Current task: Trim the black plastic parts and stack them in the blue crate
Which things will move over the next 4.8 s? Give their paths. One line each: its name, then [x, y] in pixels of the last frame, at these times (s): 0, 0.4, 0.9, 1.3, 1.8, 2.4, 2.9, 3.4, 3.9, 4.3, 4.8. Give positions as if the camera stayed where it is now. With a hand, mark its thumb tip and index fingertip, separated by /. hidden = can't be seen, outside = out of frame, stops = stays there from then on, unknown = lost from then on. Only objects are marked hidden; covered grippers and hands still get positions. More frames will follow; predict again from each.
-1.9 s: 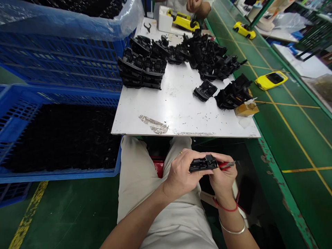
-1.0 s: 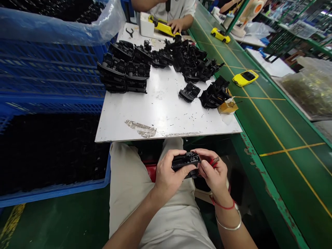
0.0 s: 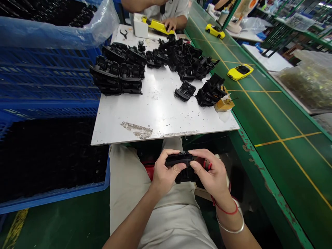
black plastic toy car interior: [183, 165] [183, 165] [182, 163] [181, 163] [185, 161] [185, 161] [185, 163] [186, 163] [188, 162] [174, 163] [174, 171]
red-handled trimming knife: [207, 165] [208, 166] [208, 162] [208, 164] [210, 162] [206, 177] [208, 174] [208, 173] [208, 170] [206, 168] [196, 163]
left hand: [184, 161]/[179, 153] [186, 162]/[180, 155] [187, 163]/[178, 155] [188, 164]/[178, 156] [184, 165]/[177, 152] [177, 162]/[183, 155] [180, 162]/[187, 159] [182, 162]/[188, 161] [178, 164]/[186, 157] [163, 156]/[170, 152] [164, 159]/[168, 156]
right hand: [191, 161]/[189, 155] [192, 163]/[190, 155] [193, 160]/[190, 153] [194, 162]/[190, 154] [199, 158]/[195, 151] [192, 167]/[189, 162] [193, 168]/[187, 163] [192, 167]/[187, 163] [191, 166]/[191, 163] [187, 163]/[189, 153] [184, 160]/[178, 155]

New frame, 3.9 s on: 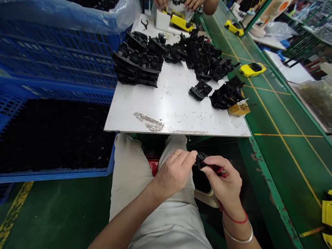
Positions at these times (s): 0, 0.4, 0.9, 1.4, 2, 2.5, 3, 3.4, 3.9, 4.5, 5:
black plastic toy car interior: [200, 160] [185, 160] [183, 167] [193, 173] [196, 174] [198, 174] [198, 174] [195, 169] [195, 169] [194, 168] [185, 165]
red-handled trimming knife: [221, 172] [220, 170] [208, 164] [212, 169] [217, 172] [221, 177] [222, 178] [218, 172] [217, 158] [211, 156] [210, 160]
left hand: [191, 161]/[198, 155] [174, 151]/[180, 148] [174, 154]/[177, 152] [190, 167]/[189, 160] [194, 166]/[194, 167] [196, 169]/[198, 166] [197, 169]/[198, 167] [197, 166]/[187, 154] [181, 154]/[183, 153] [182, 154]/[182, 154] [181, 160]/[180, 151]
right hand: [202, 165]/[204, 162] [199, 162]/[203, 152] [195, 159]/[189, 152] [198, 161]/[194, 156] [200, 162]/[196, 158] [202, 165]/[200, 159] [202, 166]/[200, 160] [202, 164]/[198, 157] [201, 155]/[199, 152] [198, 156]/[195, 154] [196, 155]/[193, 151]

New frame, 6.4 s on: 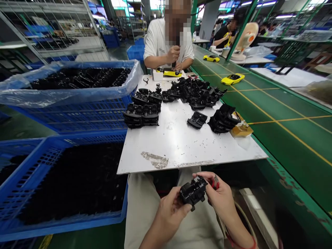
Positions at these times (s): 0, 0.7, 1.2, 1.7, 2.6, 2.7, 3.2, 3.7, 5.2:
black plastic toy car interior: [193, 191] [182, 151] [171, 119] [172, 88] hidden hidden hidden hidden hidden
black plastic toy car interior: [197, 120] [197, 120] [197, 120] [197, 120] [197, 120] [197, 122] [172, 166] [169, 183] [171, 196]
red-handled trimming knife: [215, 183] [208, 166] [192, 127] [182, 85] [197, 126] [198, 128] [197, 180] [194, 187] [192, 186]
left hand: [190, 203]/[188, 192] [179, 155]/[180, 157] [150, 141]/[151, 139] [141, 143]/[142, 142] [144, 145]/[144, 144] [144, 145]/[144, 144] [164, 160]/[160, 148] [164, 179]/[160, 173] [170, 195]/[168, 186]
right hand: [202, 179]/[197, 176] [193, 165]/[192, 155] [181, 126]/[180, 123] [177, 89]/[177, 88] [197, 128]/[195, 125] [197, 130]/[195, 127] [194, 172]/[177, 170] [181, 187]/[179, 176] [178, 191]/[175, 182]

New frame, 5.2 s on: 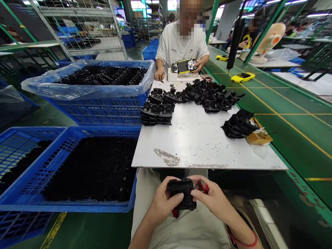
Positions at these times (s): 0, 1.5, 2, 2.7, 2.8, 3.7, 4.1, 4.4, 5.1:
black plastic toy car interior: [182, 194] [177, 174] stops
red-handled trimming knife: [204, 187] [195, 175] [193, 174] [191, 174] [191, 174] [190, 176] [195, 174] [195, 179] [190, 177]
left hand: [183, 192]/[180, 184] [185, 179]/[181, 168] stops
right hand: [190, 190]/[187, 180] [189, 177]/[196, 181] [188, 177]/[195, 181] [188, 178]/[194, 180] [188, 178]/[194, 180] [188, 179]/[195, 181] [193, 176]/[197, 182] [196, 180]/[198, 185] [203, 178]/[198, 185]

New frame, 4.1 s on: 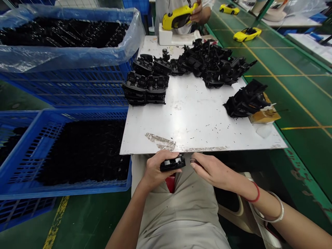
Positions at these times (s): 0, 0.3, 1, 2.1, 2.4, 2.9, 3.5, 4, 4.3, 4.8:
black plastic toy car interior: [172, 163] [172, 163] [173, 163] [182, 174] [180, 177] [166, 160] stops
red-handled trimming knife: [193, 160] [193, 165] [187, 163] [193, 167] [196, 168] [188, 162] [181, 157] [180, 158] [178, 158] [176, 159]
left hand: [181, 170]/[178, 156] [181, 170]/[178, 156] [181, 170]/[179, 156] [183, 185]/[177, 161] [188, 188]/[185, 161] [173, 165]/[171, 153] stops
right hand: [191, 163]/[195, 168] [194, 167]/[196, 170] [202, 164]/[196, 171] unknown

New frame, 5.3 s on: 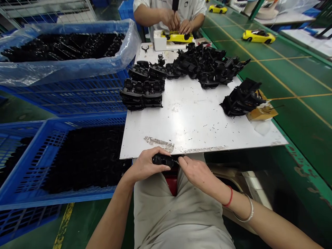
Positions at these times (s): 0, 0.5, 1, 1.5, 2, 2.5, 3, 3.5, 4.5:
black plastic toy car interior: [164, 161] [164, 162] [163, 162] [163, 161] [163, 162] [162, 162] [162, 162] [163, 163] [165, 169]
red-handled trimming knife: [177, 162] [176, 162] [175, 161] [176, 162] [176, 162] [175, 162] [177, 164] [176, 163] [190, 170]
left hand: [170, 167]/[169, 156] [170, 168]/[170, 157] [170, 168]/[169, 156] [170, 168]/[169, 157] [170, 168]/[169, 157] [169, 169]/[169, 158] [168, 170]/[169, 158] [169, 171]/[169, 158] [171, 174]/[170, 162]
right hand: [188, 163]/[182, 167] [186, 163]/[182, 167] [185, 162]/[181, 166] [187, 163]/[181, 167] [184, 162]/[180, 166] [182, 162]/[179, 167] [178, 164]/[183, 168] [177, 165]/[183, 169] [181, 169]/[180, 168]

